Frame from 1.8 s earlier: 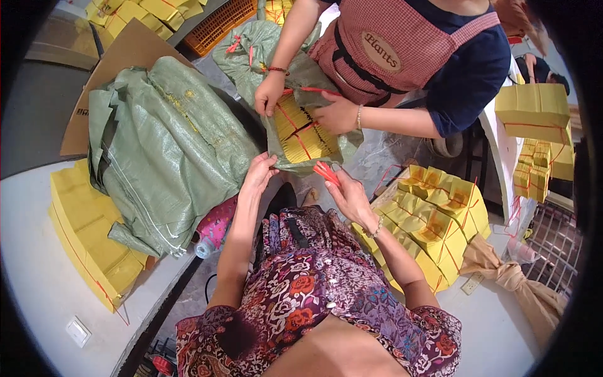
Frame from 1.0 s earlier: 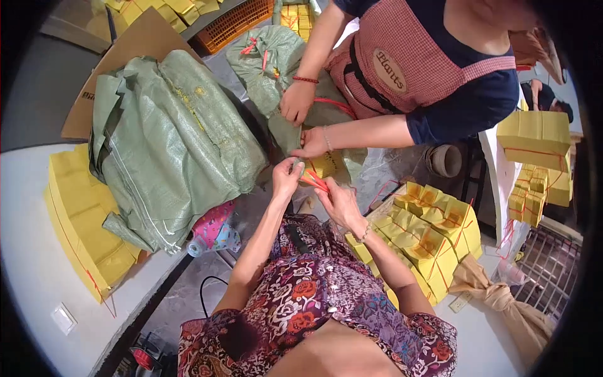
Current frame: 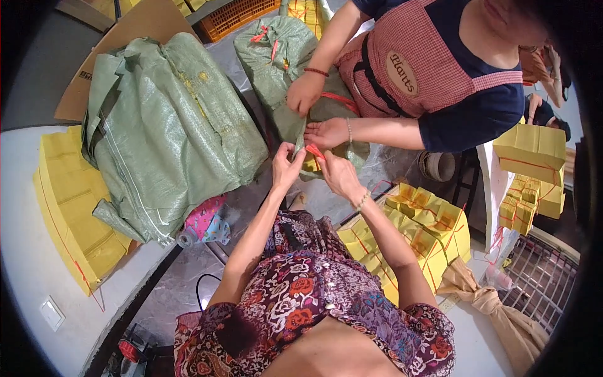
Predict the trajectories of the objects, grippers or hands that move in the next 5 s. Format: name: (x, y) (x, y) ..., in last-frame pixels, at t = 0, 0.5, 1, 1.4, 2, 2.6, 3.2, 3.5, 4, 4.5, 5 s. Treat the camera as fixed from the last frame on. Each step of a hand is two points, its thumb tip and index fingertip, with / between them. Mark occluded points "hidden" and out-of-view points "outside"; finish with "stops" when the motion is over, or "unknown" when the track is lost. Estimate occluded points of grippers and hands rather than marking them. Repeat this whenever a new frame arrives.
red plastic string: (315, 152) (302, 147) (294, 145) (293, 144) (295, 147) (297, 149) (313, 175) (306, 171) (295, 165) (285, 160) (272, 159)
left hand: (299, 151)/(297, 150) (289, 150)/(292, 142) (283, 151)/(288, 141) (287, 148)/(287, 144) (278, 145)/(282, 145) (280, 150)/(278, 145) (282, 156)/(280, 149) (282, 158)/(280, 147) (286, 157)/(288, 155) (279, 158)/(280, 154) (270, 159)/(270, 157)
right hand: (320, 161)/(328, 162) (310, 152)/(315, 156) (296, 152)/(302, 151) (298, 153)/(302, 151) (297, 155)/(296, 149) (292, 148)/(291, 145) (290, 152)/(286, 155) (286, 155)/(283, 158) (295, 158)/(290, 161) (294, 161)/(290, 160) (292, 162)/(293, 154)

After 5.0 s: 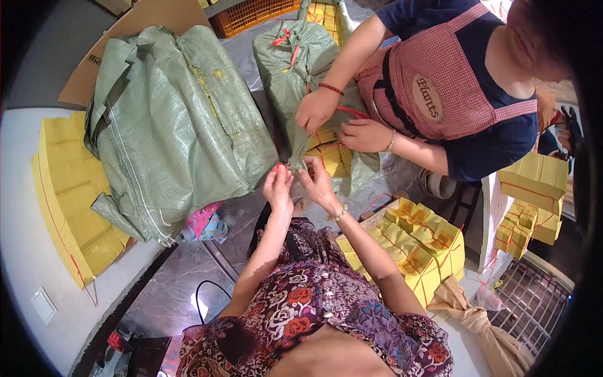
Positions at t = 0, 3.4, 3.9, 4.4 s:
red plastic string: (282, 167) hidden hidden (189, 134)
green woven sack of yellow paper: (305, 94) (284, 98) (351, 141) (351, 141)
right hand: (302, 172)/(304, 163) (337, 180)/(342, 168) (309, 197)/(317, 184) (286, 157)/(288, 142)

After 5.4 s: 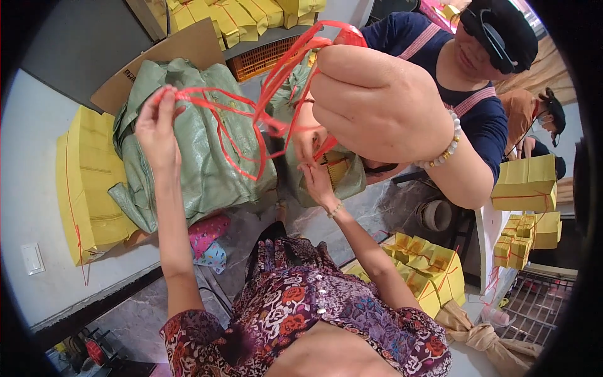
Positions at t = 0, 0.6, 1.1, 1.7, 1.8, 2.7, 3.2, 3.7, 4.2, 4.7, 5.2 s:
red plastic string: (256, 111) (276, 148) (277, 157) (248, 172) (248, 172) (248, 172) (248, 172) (248, 172) (291, 140) (272, 134) (285, 158)
green woven sack of yellow paper: (306, 132) (300, 124) (313, 122) (305, 125) (305, 125) (309, 128) (314, 136) (323, 138) (327, 139) (319, 138) (322, 136)
left hand: (169, 96)/(170, 88) (290, 176)/(289, 176) (319, 189)/(315, 182) (306, 187)/(303, 179) (305, 188)/(303, 184) (316, 182)/(317, 173) (323, 178)/(317, 178) (323, 164)/(325, 165) (330, 168)/(332, 173) (321, 185)/(323, 180) (296, 178)/(295, 168)
right hand: (307, 168)/(303, 164) (307, 165)/(304, 168) (298, 176)/(299, 175) (311, 186)/(310, 176) (306, 181)/(307, 169) (330, 178)/(332, 168) (340, 192)/(341, 187) (337, 179)/(340, 176) (333, 173)/(326, 174) (329, 180)/(325, 180) (330, 179)/(326, 180)

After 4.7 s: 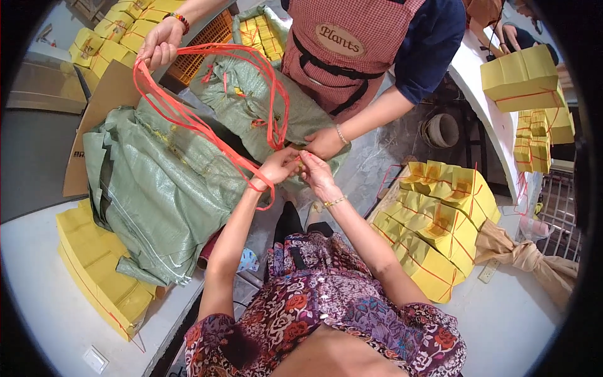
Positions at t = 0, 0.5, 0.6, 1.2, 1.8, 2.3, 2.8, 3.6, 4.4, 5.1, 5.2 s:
red plastic string: (217, 139) (237, 161) (235, 159) (226, 138) (227, 142) (236, 134) (223, 143) (232, 149) (231, 152) (264, 142) (273, 145)
green woven sack of yellow paper: (269, 118) (270, 113) (270, 112) (265, 111) (266, 110) (267, 109) (262, 108) (267, 109) (266, 109) (263, 106) (262, 111)
left hand: (297, 162)/(298, 155) (257, 175)/(253, 165) (291, 161)/(287, 147) (305, 147)/(310, 151) (313, 140)/(314, 141) (314, 138)/(313, 149) (315, 133)/(318, 145) (322, 130)/(323, 133) (315, 134)/(313, 142) (312, 159)/(312, 143) (316, 162)/(317, 146)
right hand: (304, 152)/(301, 154) (304, 151)/(302, 153) (302, 149)/(299, 149) (320, 164)/(318, 160) (329, 177)/(327, 170) (321, 176)/(316, 168) (325, 167)/(321, 157) (330, 131)/(331, 119) (316, 145)/(319, 145) (325, 140)/(347, 119) (329, 126)/(340, 108)

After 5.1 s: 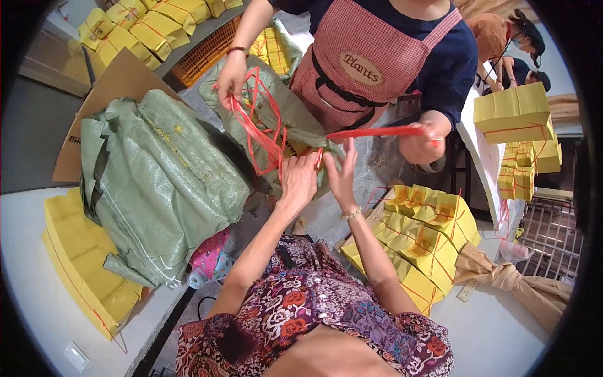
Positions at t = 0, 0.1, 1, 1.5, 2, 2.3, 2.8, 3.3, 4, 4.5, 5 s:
red plastic string: (278, 151) (286, 152) (401, 230) (364, 208) (364, 203) (357, 217) (365, 213) (342, 179) (387, 198) (339, 231) (317, 245)
green woven sack of yellow paper: (273, 118) (273, 123) (269, 127) (269, 127) (269, 127) (269, 127) (269, 127) (269, 127) (275, 127) stops
left hand: (313, 171)/(315, 157) (317, 174)/(320, 160) (343, 156)/(350, 155) (376, 235)/(379, 241) (351, 228)/(354, 227) (313, 162)/(322, 164) (359, 187)/(368, 189) (353, 215)/(352, 215) (315, 184)/(312, 177) (320, 192)/(334, 190) (306, 197)/(313, 199)
right hand: (328, 156)/(349, 139) (333, 143)/(344, 128) (496, 265)/(493, 255) (387, 212)/(382, 209) (378, 214)/(372, 231) (368, 237)/(364, 253) (370, 238)/(370, 252) (347, 182)/(340, 187) (403, 206)/(398, 217) (356, 260)/(351, 274) (333, 277)/(331, 281)

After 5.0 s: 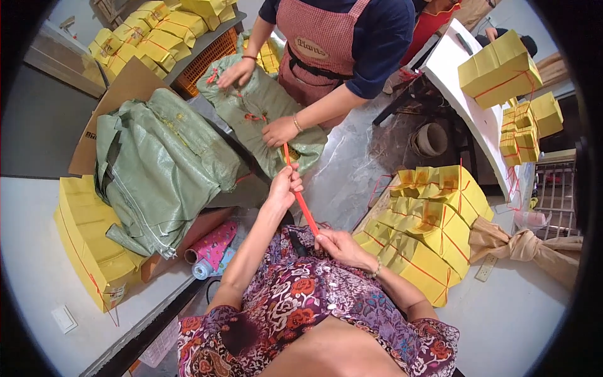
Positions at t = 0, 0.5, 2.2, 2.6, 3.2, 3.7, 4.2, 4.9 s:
red plastic string: (304, 207) (261, 223) (282, 165) (281, 171) (267, 174) (270, 168) (281, 168) (282, 183)
left hand: (292, 164)/(299, 165) (233, 193)/(241, 191) (285, 175)/(287, 178) (284, 186)/(285, 187) (284, 187)/(286, 190) (285, 179)/(287, 179) (292, 169)/(298, 162) (298, 184)/(305, 182)
right hand: (320, 237)/(321, 244) (353, 231)/(355, 243) (299, 174)/(289, 176) (291, 183)/(290, 182) (294, 184)/(292, 176) (294, 179)/(298, 167) (296, 179)/(296, 169) (303, 191)/(302, 189)

